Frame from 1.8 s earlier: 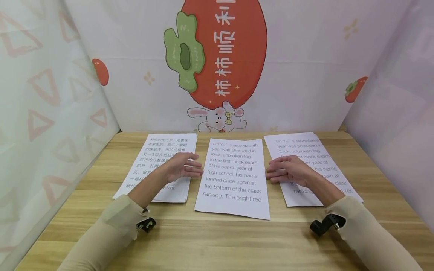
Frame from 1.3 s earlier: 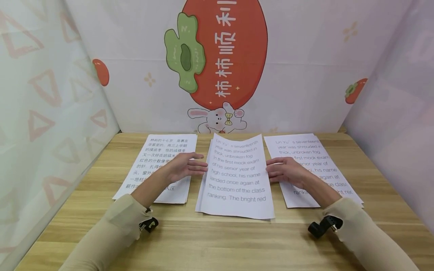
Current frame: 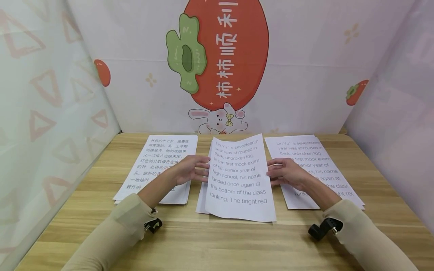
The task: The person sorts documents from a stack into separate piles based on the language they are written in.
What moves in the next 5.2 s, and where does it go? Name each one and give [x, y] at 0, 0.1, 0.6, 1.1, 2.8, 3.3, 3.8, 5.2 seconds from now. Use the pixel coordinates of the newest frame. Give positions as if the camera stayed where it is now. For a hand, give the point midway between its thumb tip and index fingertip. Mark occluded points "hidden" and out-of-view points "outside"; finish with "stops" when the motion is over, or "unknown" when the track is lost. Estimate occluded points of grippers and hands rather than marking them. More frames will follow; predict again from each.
white sheet with English text: [240, 176] [240, 176] [246, 174] [262, 168] [310, 168] [313, 169] [311, 169] [306, 169]
left hand: [209, 161] [209, 161] [216, 164] [232, 159] [284, 165] [288, 168] [287, 169] [223, 157]
right hand: [267, 170] [267, 169] [273, 165] [288, 158] [331, 152] [342, 158] unknown

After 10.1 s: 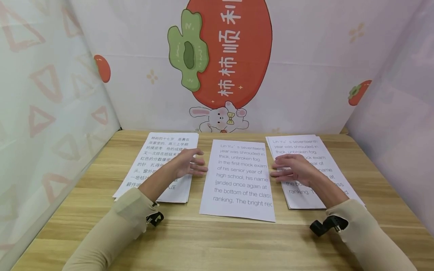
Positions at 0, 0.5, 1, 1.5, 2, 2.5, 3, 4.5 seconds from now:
white sheet with English text: [239, 177] [239, 176] [238, 175] [240, 171] [240, 169] [239, 170] [242, 170] [247, 165]
left hand: [202, 154] [203, 154] [207, 154] [212, 155] [216, 158] [222, 160] [225, 158] [228, 151]
right hand: [277, 161] [276, 161] [274, 163] [269, 164] [264, 165] [261, 167] [257, 166] [267, 162]

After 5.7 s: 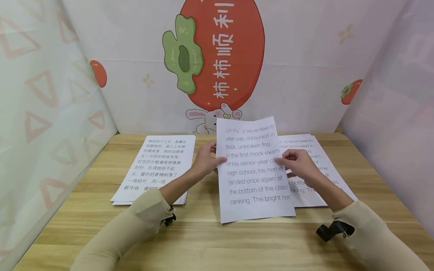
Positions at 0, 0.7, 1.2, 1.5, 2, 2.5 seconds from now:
white sheet with English text: [252, 167] [271, 169] [284, 168] [290, 163] [306, 161] [307, 169]
left hand: [226, 153] [245, 156] [255, 159] [260, 153] [274, 155] [275, 158]
right hand: [279, 163] [296, 159] [309, 156] [317, 154] [332, 152] [338, 157]

